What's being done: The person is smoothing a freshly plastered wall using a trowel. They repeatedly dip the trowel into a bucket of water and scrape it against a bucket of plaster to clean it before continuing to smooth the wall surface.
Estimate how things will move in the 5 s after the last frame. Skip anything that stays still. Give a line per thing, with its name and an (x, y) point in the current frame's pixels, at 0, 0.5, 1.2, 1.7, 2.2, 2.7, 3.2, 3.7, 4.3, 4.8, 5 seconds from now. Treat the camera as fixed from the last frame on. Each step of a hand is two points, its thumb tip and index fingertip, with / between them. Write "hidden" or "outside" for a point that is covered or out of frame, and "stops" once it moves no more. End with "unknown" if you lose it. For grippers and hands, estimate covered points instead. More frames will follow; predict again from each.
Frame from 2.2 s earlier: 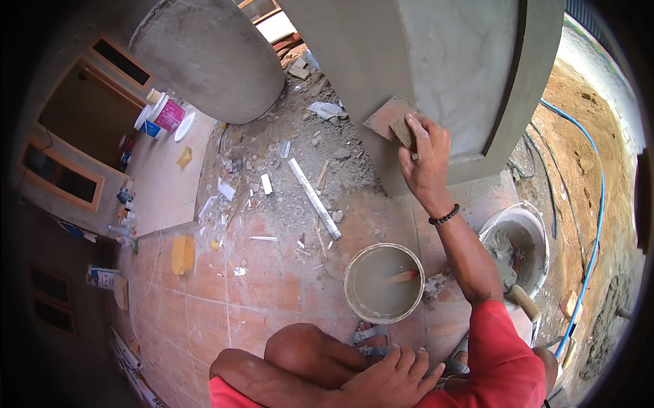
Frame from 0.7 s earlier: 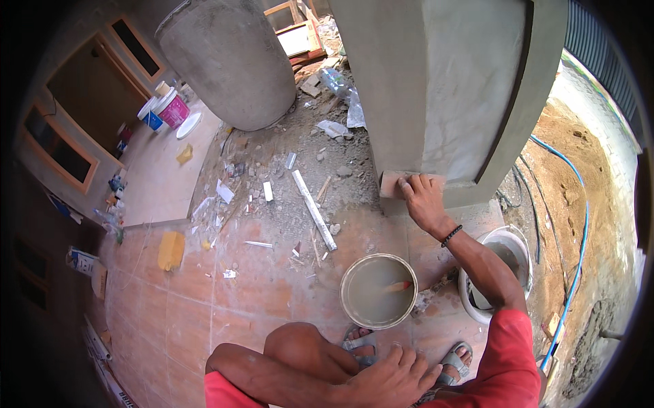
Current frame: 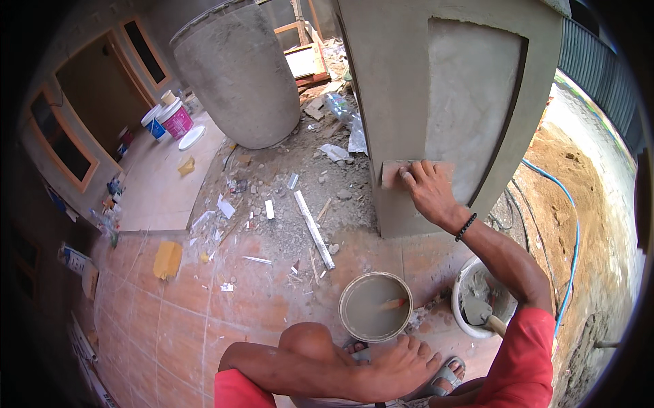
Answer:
rectangular plastering float with wooden grip: (414, 174) (400, 141) (403, 14) (406, 47) (427, 156) (443, 81) (440, 179) (419, 74) (416, 54) (411, 200) (452, 119)
left hand: (419, 375)/(438, 357) (413, 376)/(430, 359) (409, 373)/(430, 356) (411, 371)/(429, 355) (408, 380)/(425, 362) (415, 384)/(436, 367) (419, 388)/(447, 361) (416, 384)/(437, 366) (416, 391)/(443, 361) stops
right hand: (415, 180)/(403, 161) (416, 154)/(402, 134) (424, 30)/(411, 3) (419, 67)/(407, 45) (433, 158)/(425, 127) (449, 80)/(435, 47) (440, 180)/(430, 153) (424, 102)/(432, 69) (428, 77)/(422, 48) (419, 208)/(414, 182) (458, 124)/(451, 90)

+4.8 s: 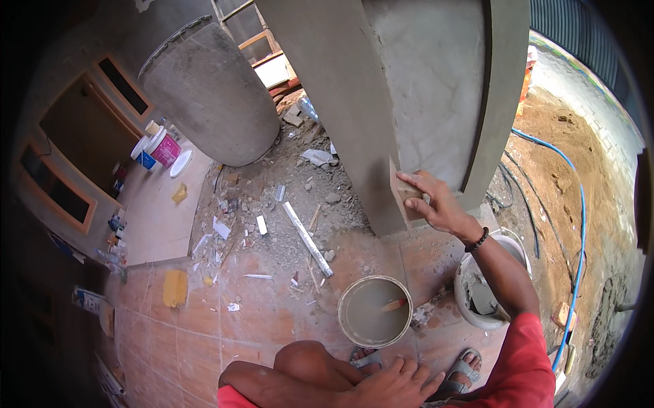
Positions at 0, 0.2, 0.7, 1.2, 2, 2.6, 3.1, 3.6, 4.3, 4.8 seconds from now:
rectangular plastering float with wooden grip: (405, 196) (428, 104) (418, 137) (418, 57) (377, 87) (425, 109) (402, 67) (412, 138) (384, 99) (362, 57)
left hand: (429, 400)/(455, 359) (429, 397)/(455, 362) (430, 400)/(457, 361) (437, 397)/(462, 359) (424, 397)/(445, 365) (420, 399)/(439, 367) (430, 393)/(447, 362) (431, 394)/(448, 363) (433, 396)/(455, 367) (428, 397)/(443, 371)
right hand: (414, 203)/(406, 176) (436, 108)/(423, 72) (417, 140)/(401, 110) (424, 72)/(421, 28) (402, 101)/(381, 78) (429, 115)/(409, 77) (400, 62)/(374, 27) (414, 141)/(394, 110) (392, 126)/(390, 91) (393, 71)/(367, 41)

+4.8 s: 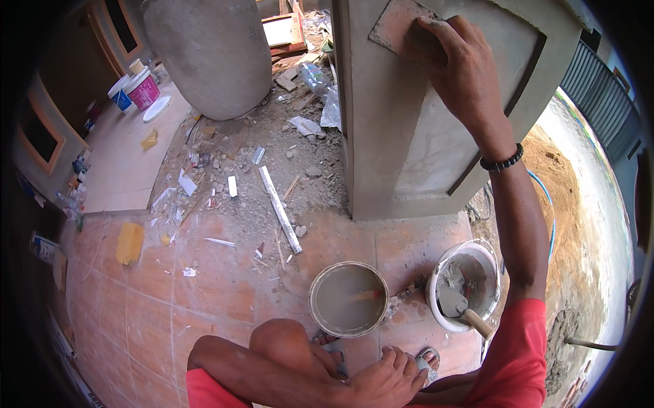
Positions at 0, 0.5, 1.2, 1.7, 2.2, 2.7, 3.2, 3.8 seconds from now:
rectangular plastering float with wooden grip: (411, 34) (389, 192) (420, 161) (400, 131) (410, 73) (403, 140) (396, 167) (424, 109)
right hand: (434, 59)/(424, 22) (398, 201)/(396, 175) (422, 166)/(419, 137) (393, 149)/(407, 119) (419, 103)/(410, 66) (400, 161)/(400, 127) (392, 175)/(393, 145) (415, 125)/(418, 84)

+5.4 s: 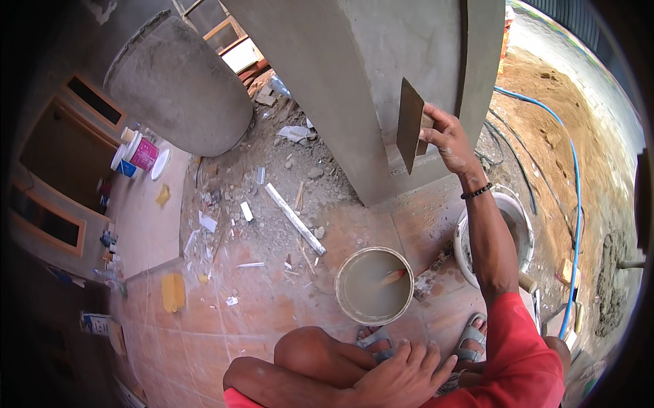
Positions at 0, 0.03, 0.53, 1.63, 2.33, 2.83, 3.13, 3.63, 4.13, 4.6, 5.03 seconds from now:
rectangular plastering float with wooden grip: (412, 125) (408, 120) (395, 164) (354, 157) (365, 123) (377, 194) (387, 140) (357, 141) (376, 57) (395, 159) (404, 169)
left hand: (436, 392)/(449, 354) (436, 392)/(450, 354) (439, 386)/(456, 355) (431, 385)/(449, 354) (435, 387)/(452, 354) (436, 388)/(453, 355) (439, 391)/(453, 356) (438, 384)/(453, 352) (438, 384)/(452, 352) (443, 386)/(457, 354) (418, 391)/(441, 364)
right hand: (414, 135)/(407, 105) (414, 127)/(405, 97) (398, 172)/(385, 147) (360, 173)/(360, 147) (373, 142)/(374, 114) (388, 207)/(382, 189) (389, 149)/(394, 113) (373, 157)/(352, 136) (379, 53)/(365, 28) (394, 161)/(385, 144) (418, 158)/(410, 155)

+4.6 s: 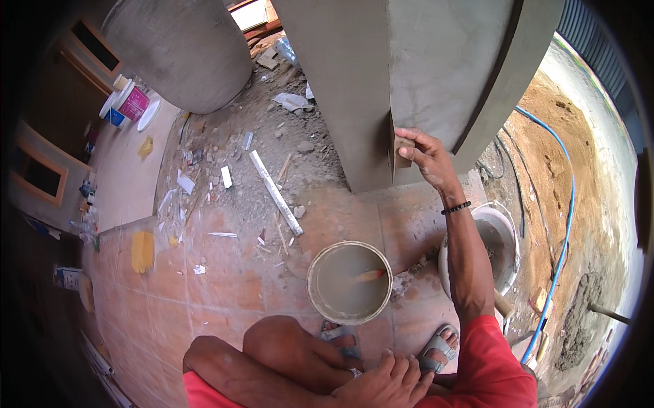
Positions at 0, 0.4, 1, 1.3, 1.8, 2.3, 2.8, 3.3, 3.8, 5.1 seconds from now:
rectangular plastering float with wooden grip: (399, 150) (405, 162) (379, 105) (338, 137) (352, 135) (362, 103) (408, 177) (454, 166) (464, 267) (492, 263)
left hand: (408, 403)/(428, 372) (382, 403)/(409, 379) outside/(418, 378) (379, 403)/(410, 376) (394, 400)/(418, 374) (399, 402)/(421, 376) (408, 407)/(429, 381) (409, 402)/(425, 381) (397, 399)/(428, 373) (284, 259)/(281, 247)
right hand: (397, 152)/(391, 132) (422, 154)/(415, 148) (366, 122)/(401, 88) (340, 163)/(340, 124) (363, 153)/(353, 118) (379, 130)/(373, 98) (407, 187)/(422, 164) (458, 147)/(459, 145) (461, 257)/(460, 247) (503, 251)/(496, 251)

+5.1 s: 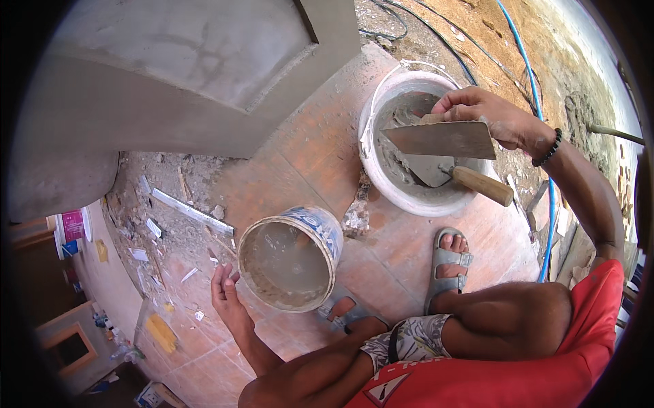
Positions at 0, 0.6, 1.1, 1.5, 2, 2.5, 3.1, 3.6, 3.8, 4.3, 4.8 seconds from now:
rectangular plastering float with wooden grip: (441, 139) (412, 144) (440, 178) (473, 180) (520, 150) (505, 170) (413, 163) (403, 170) (409, 167) (347, 135) (258, 126)
round-tipped trowel with wooden handle: (454, 172) (454, 172) (454, 172) (454, 172) (442, 143) (442, 113) stops
left hand: (225, 278)/(220, 265) (229, 286)/(204, 265) (370, 143)/(350, 124) (374, 140)/(371, 90) (470, 156)/(470, 137) (432, 100)/(432, 69) (363, 112)/(351, 103) (365, 111)/(358, 105) (366, 104)/(365, 104) (266, 170)/(261, 155) (242, 248)/(247, 233)
right hand: (446, 117)/(438, 121) (416, 135)/(410, 142) (452, 165)/(440, 168) (495, 170)/(481, 153) (548, 145)/(528, 133) (526, 156)/(505, 151) (415, 143)/(412, 149) (409, 153)/(404, 161) (417, 154)/(408, 157) (371, 127)/(338, 118) (279, 133)/(258, 107)

